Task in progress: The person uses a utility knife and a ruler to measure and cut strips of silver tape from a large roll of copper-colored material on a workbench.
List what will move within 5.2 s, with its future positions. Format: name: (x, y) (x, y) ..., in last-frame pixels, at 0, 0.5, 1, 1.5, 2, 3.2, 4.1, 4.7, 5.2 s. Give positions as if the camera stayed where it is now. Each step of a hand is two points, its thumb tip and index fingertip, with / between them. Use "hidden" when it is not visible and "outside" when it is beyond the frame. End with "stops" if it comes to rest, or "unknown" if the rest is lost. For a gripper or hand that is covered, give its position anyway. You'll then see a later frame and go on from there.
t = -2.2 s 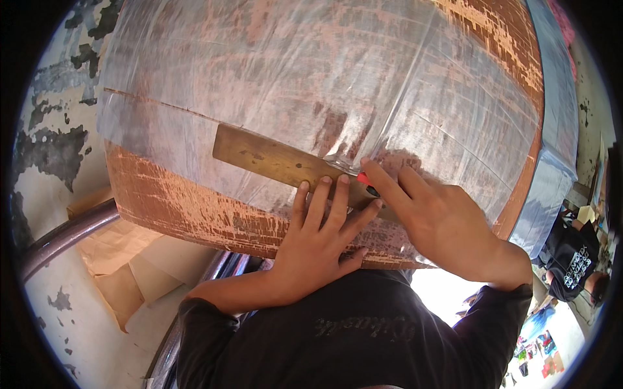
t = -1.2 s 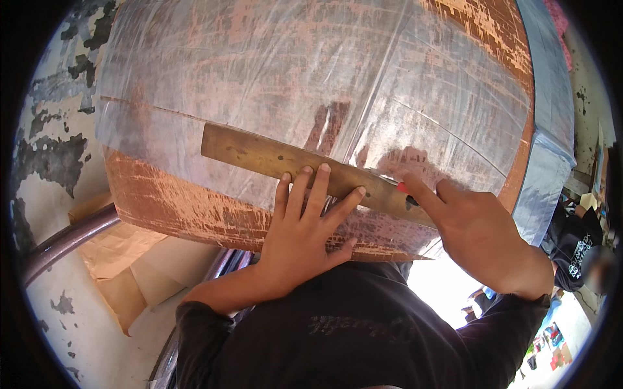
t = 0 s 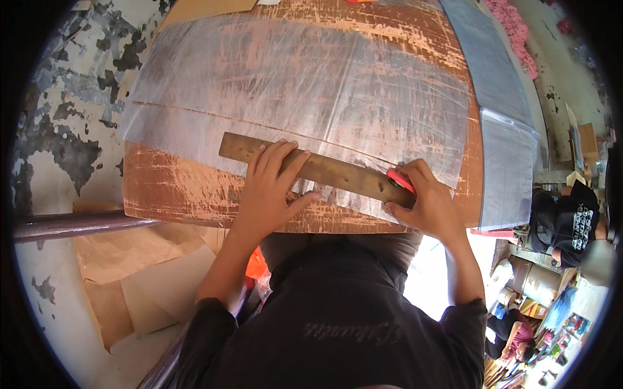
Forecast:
brass ruler: (319, 169) (318, 166) (312, 95) (309, 95) (337, 102) stops
red utility knife: (399, 180) (402, 171) (390, 116) (388, 113) (399, 187) (457, 184) (430, 114) (364, 57) (360, 101)
large translucent plastic sheet: (307, 89) (307, 89) (307, 89) (307, 89) (307, 89) (307, 89) (307, 89) (304, 77) (298, 116)
translucent plastic strip: (302, 185) (302, 185) (302, 185) (269, 182) (250, 174) (178, 135) outside stops
left hand: (315, 195)/(308, 153) (313, 162)/(303, 145) (292, 95)/(278, 70) (291, 133)/(266, 88) (154, 132)/(143, 118) (33, 122)/(39, 113) (222, 88)/(206, 57) (346, 186)/(330, 139) (320, 220)/(301, 185)
right hand: (393, 205)/(399, 175) (396, 193)/(404, 166) (385, 128)/(390, 102) (386, 127)/(393, 103) (395, 198)/(401, 172) (456, 193)/(452, 184) (437, 117)/(432, 102) (372, 64)/(363, 43) (372, 110)/(367, 81)

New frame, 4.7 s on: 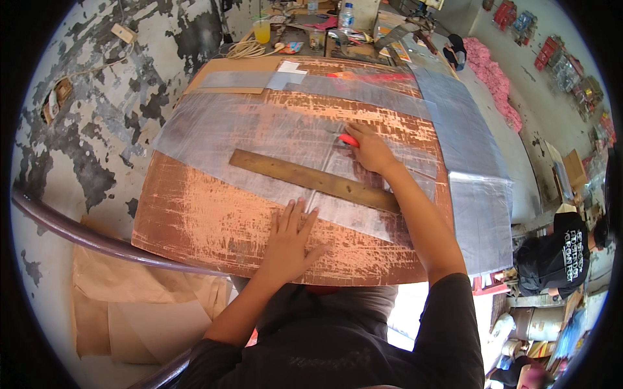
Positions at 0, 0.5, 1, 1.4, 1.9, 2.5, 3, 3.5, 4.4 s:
brass ruler: (316, 181) (316, 181) (289, 210) (282, 209) (280, 208) (281, 217) (287, 205) (288, 205) (278, 203)
red utility knife: (348, 140) (340, 178) (373, 255) (367, 265) (370, 268) (370, 269) (369, 266) (370, 268) (364, 268)
large translucent plastic sheet: (297, 158) (291, 190) (284, 188) stops
left hand: (327, 248)/(314, 209) (304, 276)/(289, 245) (281, 229)/(258, 199) (272, 219)/(241, 187) (276, 222)/(238, 189) unknown
right hand: (353, 146)/(347, 128) (350, 185)/(345, 160) (370, 263)/(373, 232) (368, 272)/(366, 240) (369, 276)/(366, 243) (369, 276)/(366, 243) (371, 274)/(365, 238) (373, 277)/(364, 239) (369, 273)/(356, 241)

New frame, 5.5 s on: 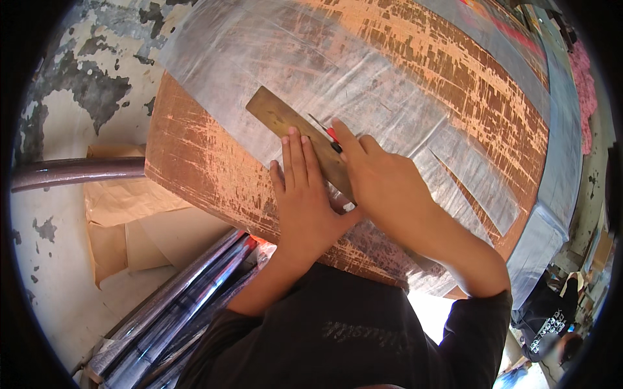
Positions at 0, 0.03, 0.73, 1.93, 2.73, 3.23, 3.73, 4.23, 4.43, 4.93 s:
brass ruler: (336, 171) (335, 170) (334, 173) hidden (339, 172) (334, 170) (330, 175) (342, 172) (342, 175) (351, 181)
red utility knife: (332, 135) (328, 131) (331, 150) (402, 214) (335, 135) (318, 125) (347, 152) (375, 180) (399, 206) (462, 225)
right hand: (355, 176)/(348, 129) (351, 173)/(343, 125) (355, 181)/(337, 127) (427, 251)/(409, 203) (357, 169)/(345, 125) (334, 150)/(325, 113) (335, 164)/(317, 115) (396, 216)/(379, 169) (425, 239)/(404, 193) (457, 250)/(460, 215)

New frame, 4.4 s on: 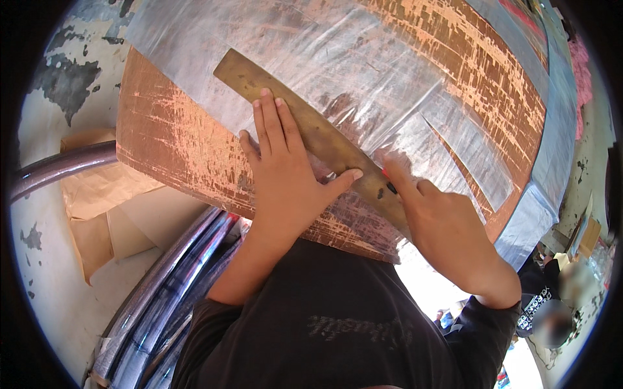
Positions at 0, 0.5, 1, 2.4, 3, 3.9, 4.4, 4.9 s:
brass ruler: (323, 142) (334, 148) hidden (329, 137) (314, 130) (313, 130) (314, 129) (312, 142)
red utility knife: (387, 176) (456, 200) (467, 171) (378, 110) (394, 227) (396, 229) (355, 126) (262, 59)
large translucent plastic sheet: (341, 83) (341, 83) (339, 90) (336, 81) (349, 66) stops
right hand: (417, 213)/(394, 162) (451, 226)/(455, 189) (434, 183)/(464, 158) (373, 118)/(395, 101) (384, 219)/(407, 220) (380, 218)/(405, 218) (358, 150)/(366, 115) (287, 92)/(272, 48)

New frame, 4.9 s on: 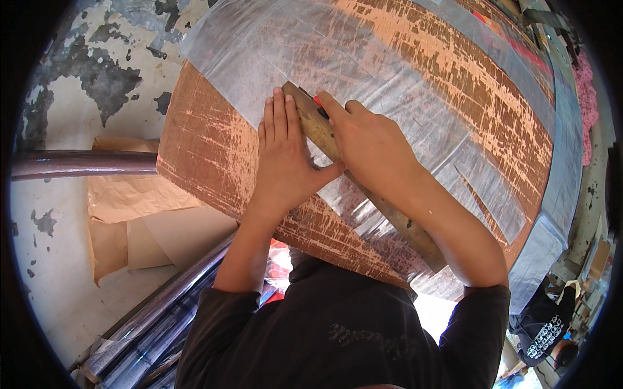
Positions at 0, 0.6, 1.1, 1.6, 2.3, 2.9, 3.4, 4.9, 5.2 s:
brass ruler: (356, 181) (356, 183) (362, 173) (362, 179) (359, 179) (353, 172) (362, 181) (550, 202) (550, 201)
red utility knife: (319, 103) (339, 120) (357, 136) (325, 100) (384, 176) (421, 235) (426, 237) (537, 255) (542, 251)
left hand: (339, 164)/(285, 96) (337, 164)/(284, 97) (345, 161)/(285, 95) (341, 163)/(285, 96) (342, 164)/(285, 98) (334, 172)/(277, 113) (333, 174)/(283, 122) (305, 127)/(310, 108) (311, 123)/(310, 111)
right hand: (339, 135)/(329, 94) (342, 144)/(332, 109) (383, 184)/(366, 135) (352, 142)/(333, 91) (357, 165)/(347, 120) (413, 247)/(430, 233) (412, 251)/(432, 240) (525, 252)/(533, 257) (528, 249)/(537, 253)

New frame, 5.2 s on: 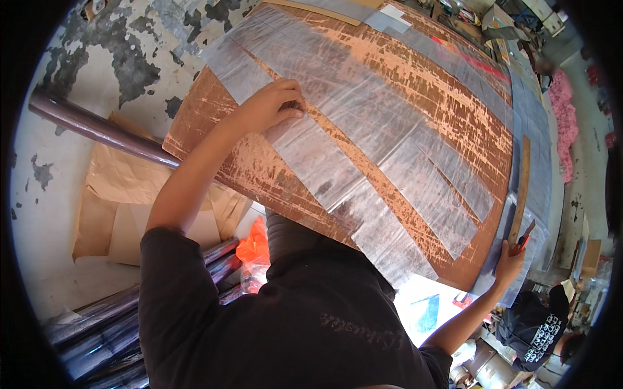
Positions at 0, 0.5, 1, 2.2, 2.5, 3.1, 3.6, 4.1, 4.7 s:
brass ruler: (522, 193) (517, 187) (418, 153) (428, 129) (428, 129) (433, 131) (432, 131) (434, 131) (444, 135)
red utility knife: (523, 241) (520, 260) (465, 241) (458, 201) (458, 201) (462, 201) (463, 200) (465, 200) (477, 205)
large translucent plastic sheet: (368, 124) (368, 124) (368, 124) (362, 115) (359, 111) (351, 102) (353, 103) (358, 107) (370, 105)
translucent plastic strip: (326, 175) (323, 181) (312, 175) (286, 171) (289, 166) (294, 156) (295, 158) (296, 159) (298, 168)
left hand: (300, 117)/(300, 108) (301, 120)/(301, 114) (281, 115)/(282, 100) (215, 38)/(213, 44) (211, 37)/(216, 32) (212, 40)/(214, 24) (216, 42)/(217, 29) (219, 46)/(217, 41) (224, 50)/(220, 44)
right hand: (507, 242)/(517, 246) (504, 253)/(519, 253) (442, 238)/(462, 222) (442, 205)/(459, 195) (442, 204)/(459, 195) (445, 204)/(464, 193) (445, 204)/(464, 194) (448, 203)/(466, 193) (464, 206)/(480, 195)

